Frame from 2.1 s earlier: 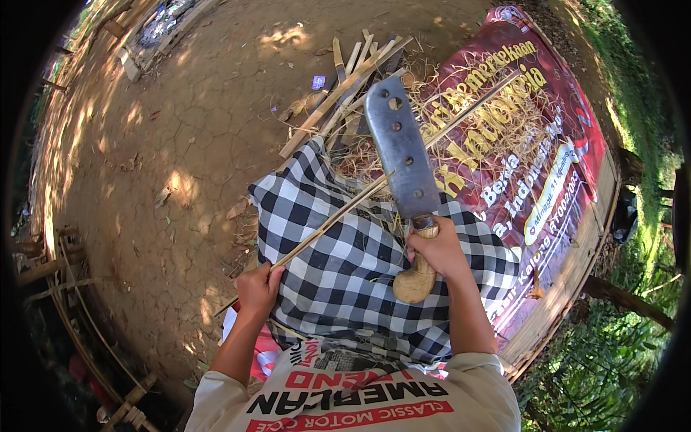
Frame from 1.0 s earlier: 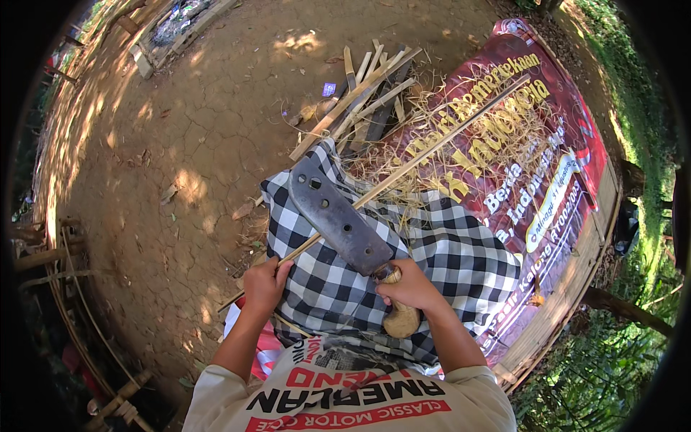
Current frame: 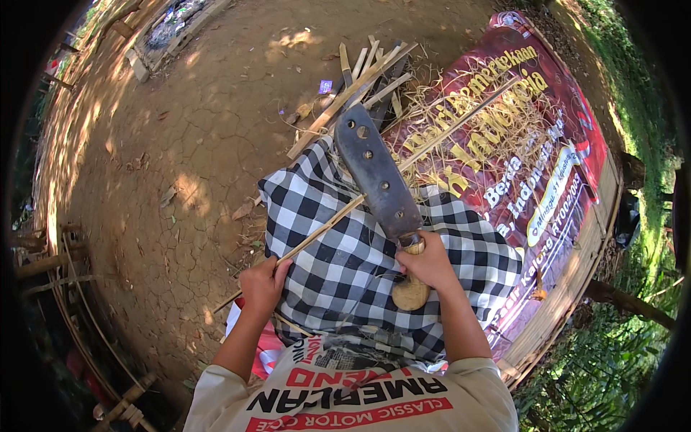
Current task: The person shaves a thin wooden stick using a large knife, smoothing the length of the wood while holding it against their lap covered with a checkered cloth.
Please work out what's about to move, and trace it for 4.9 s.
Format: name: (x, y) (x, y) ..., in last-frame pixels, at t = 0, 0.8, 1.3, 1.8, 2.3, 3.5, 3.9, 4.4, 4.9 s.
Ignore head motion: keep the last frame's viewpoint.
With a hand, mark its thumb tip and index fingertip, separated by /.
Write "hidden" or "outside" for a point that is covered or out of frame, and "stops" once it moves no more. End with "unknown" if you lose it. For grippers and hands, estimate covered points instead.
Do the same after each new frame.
large knife with wooden handle: (390, 202) (362, 222) (362, 221) (370, 229) (383, 230) (497, 168) (387, 218) (388, 221) (461, 171)
long thin wooden stick: (360, 200) (371, 186) (378, 179) (391, 205) (389, 202) (381, 199) (380, 192) (379, 192) (378, 198)
left hand: (290, 260)/(275, 273) (289, 260)/(275, 272) (285, 258)/(272, 271) (287, 290)/(277, 301) (284, 288)/(276, 301) stops
right hand: (398, 255)/(399, 248) (376, 275)/(375, 267) (372, 275)/(372, 268) (399, 261)/(413, 239) (408, 259)/(426, 244) (504, 204)/(508, 204) (429, 239)/(433, 234) (428, 240)/(434, 233) (479, 207)/(484, 205)

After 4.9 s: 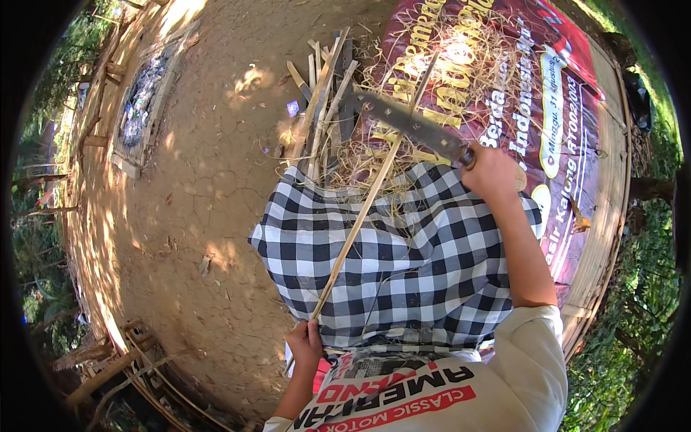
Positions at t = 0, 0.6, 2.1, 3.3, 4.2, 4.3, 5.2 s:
large knife with wooden handle: (434, 137) (396, 163) (449, 124) (413, 124) (461, 100) (446, 106) (422, 115)
long thin wooden stick: (370, 199) (366, 201) (379, 197) (361, 172) (369, 200) (369, 190) (332, 238)
left hand: (313, 320)/(311, 333) (312, 320)/(311, 335) (313, 316)/(309, 328) (303, 316)/(302, 327) (298, 319)/(296, 329) (298, 320)/(298, 331) (292, 370)/(294, 376)
right hand: (469, 166)/(474, 160) (442, 171)/(447, 168) (473, 149)/(476, 146) (457, 145)/(459, 137) (485, 131)/(486, 130) (477, 137)/(477, 132) (452, 147)/(453, 144)

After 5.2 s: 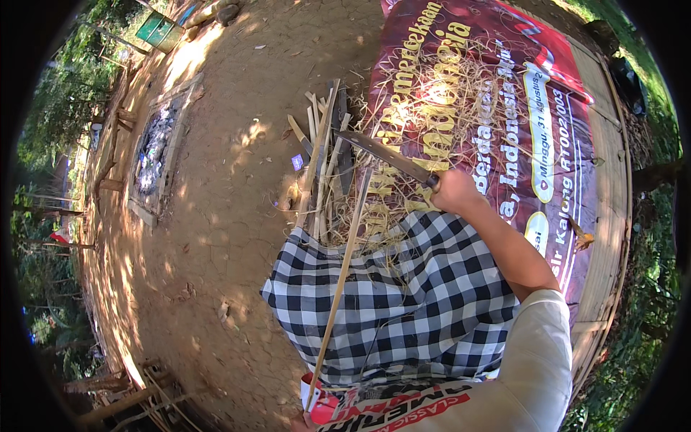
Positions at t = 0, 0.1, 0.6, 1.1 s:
large knife with wooden handle: (408, 166) (401, 191) (410, 156) (370, 195)
right hand: (438, 193)/(440, 189) (436, 207)/(438, 204) (414, 208)/(425, 203) (355, 246)/(364, 241)

